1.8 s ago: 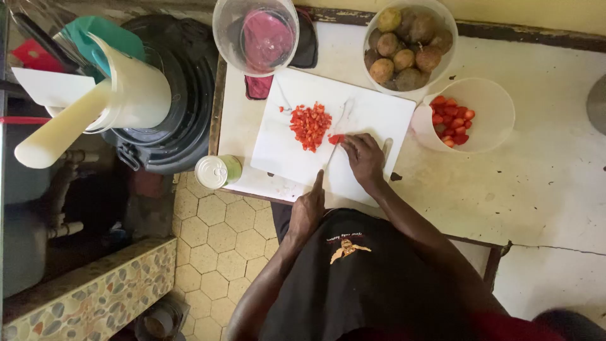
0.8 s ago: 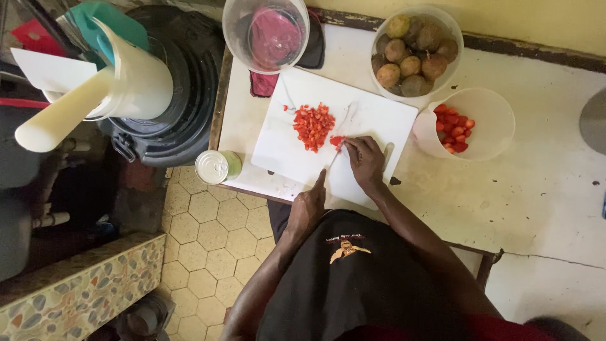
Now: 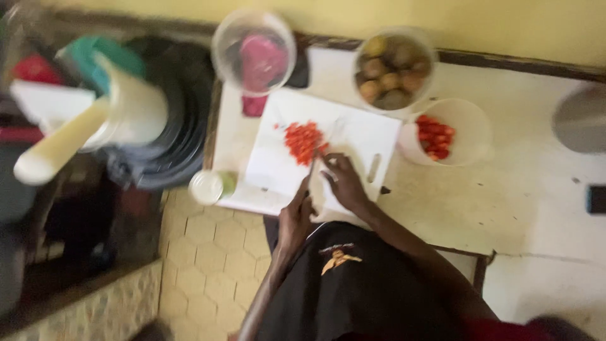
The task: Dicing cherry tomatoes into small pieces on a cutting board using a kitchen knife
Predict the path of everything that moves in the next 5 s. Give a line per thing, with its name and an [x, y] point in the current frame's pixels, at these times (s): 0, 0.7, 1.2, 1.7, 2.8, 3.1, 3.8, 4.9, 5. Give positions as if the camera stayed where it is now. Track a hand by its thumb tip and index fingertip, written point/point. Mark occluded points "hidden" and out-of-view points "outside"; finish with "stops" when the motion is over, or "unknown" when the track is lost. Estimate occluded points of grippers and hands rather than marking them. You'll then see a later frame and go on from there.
kitchen knife: [313, 166] [317, 154] [330, 148] [318, 156] [330, 153] [332, 151] [325, 162] [319, 159] [319, 158]
red cherry tomato: hidden hidden hidden [395, 148] [337, 151] [338, 151] [334, 151] [328, 165] [327, 164]
left hand: [310, 199]/[307, 178] [311, 190]/[308, 170] [319, 187]/[316, 167] [312, 191]/[309, 173] [323, 192]/[322, 175] [324, 186]/[326, 170] [315, 199]/[317, 182] [311, 197]/[310, 180] [309, 197]/[309, 180]
right hand: [320, 172]/[318, 158] [454, 133]/[455, 121] [417, 134]/[407, 134] [392, 155]/[396, 143] [338, 152]/[338, 148] [338, 153]/[338, 149] [336, 153]/[335, 148] [333, 165]/[332, 159] [323, 171]/[324, 160]

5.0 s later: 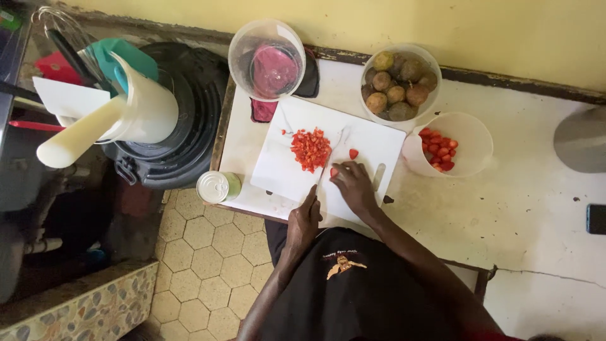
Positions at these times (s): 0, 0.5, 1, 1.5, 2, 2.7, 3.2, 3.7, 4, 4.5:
right hand: [330, 178]/[331, 167] [338, 170]/[339, 166] [339, 161]/[335, 157] [336, 162]/[334, 157] [336, 162]/[334, 158] [337, 161]/[335, 159] [338, 161]/[337, 159] [338, 161]/[338, 160] [338, 161]/[336, 156] [331, 163]/[330, 158]

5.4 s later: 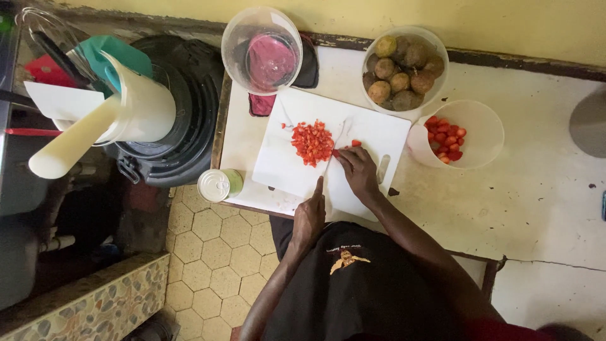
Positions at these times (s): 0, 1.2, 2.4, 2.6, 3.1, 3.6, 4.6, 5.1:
left hand: [321, 199]/[321, 177] [321, 205]/[323, 183] [325, 196]/[326, 174] [326, 194]/[328, 171] [322, 208]/[324, 185] [324, 197]/[325, 175] [330, 198]/[333, 176] [330, 203]/[334, 180]
right hand: [335, 157]/[336, 150] [334, 155]/[336, 150] [337, 155]/[337, 151] [337, 155]/[337, 152] [342, 153]/[341, 150] [356, 150]/[357, 142] [350, 153]/[350, 149] [349, 153]/[351, 148]

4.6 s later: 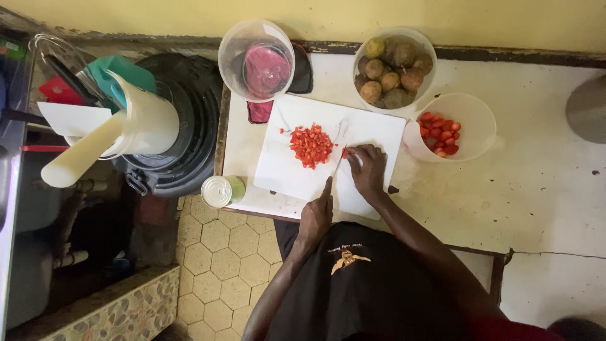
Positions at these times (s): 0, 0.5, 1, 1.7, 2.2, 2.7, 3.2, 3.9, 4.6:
kitchen knife: [338, 159] [338, 164] [339, 162] [339, 164] [339, 165] [317, 167] [330, 160] [333, 155] [334, 156]
left hand: [329, 199]/[331, 177] [330, 204]/[332, 182] [330, 200]/[332, 178] [331, 204]/[334, 181] [329, 204]/[331, 182] [315, 207]/[311, 185] [323, 200]/[322, 179] [326, 196]/[326, 175] [328, 197]/[328, 174]

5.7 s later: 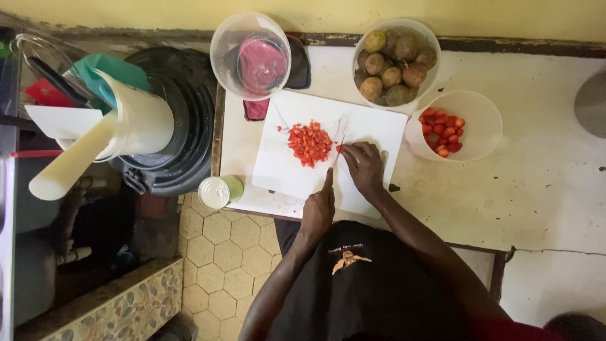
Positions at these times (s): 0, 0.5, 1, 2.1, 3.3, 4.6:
kitchen knife: [337, 150] [335, 156] [333, 163] [334, 160] [288, 162] [328, 157]
left hand: [332, 192]/[333, 169] [328, 198]/[329, 174] [325, 204]/[325, 181] [325, 202]/[326, 179] [273, 202]/[274, 180] [327, 199]/[321, 177]
right hand: [341, 152]/[342, 145] [342, 152]/[343, 146] [342, 151]/[344, 147] [358, 144]/[353, 141] [429, 129]/[435, 132] [341, 163]/[344, 156]

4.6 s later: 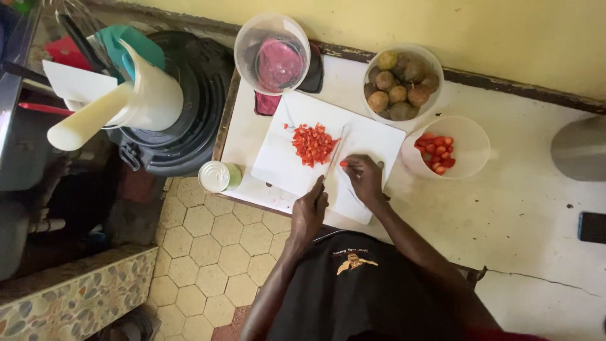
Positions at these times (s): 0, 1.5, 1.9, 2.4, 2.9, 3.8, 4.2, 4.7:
kitchen knife: [332, 157] [338, 164] [336, 169] [322, 171] [330, 171] [332, 177] stops
left hand: [325, 196]/[323, 175] [329, 200]/[331, 182] [325, 206]/[327, 187] [314, 210]/[314, 190] [319, 211]/[321, 192] stops
right hand: [342, 165]/[346, 160] [344, 159]/[344, 156] [341, 161]/[342, 156] [334, 164]/[331, 154] [346, 168]/[342, 164] stops

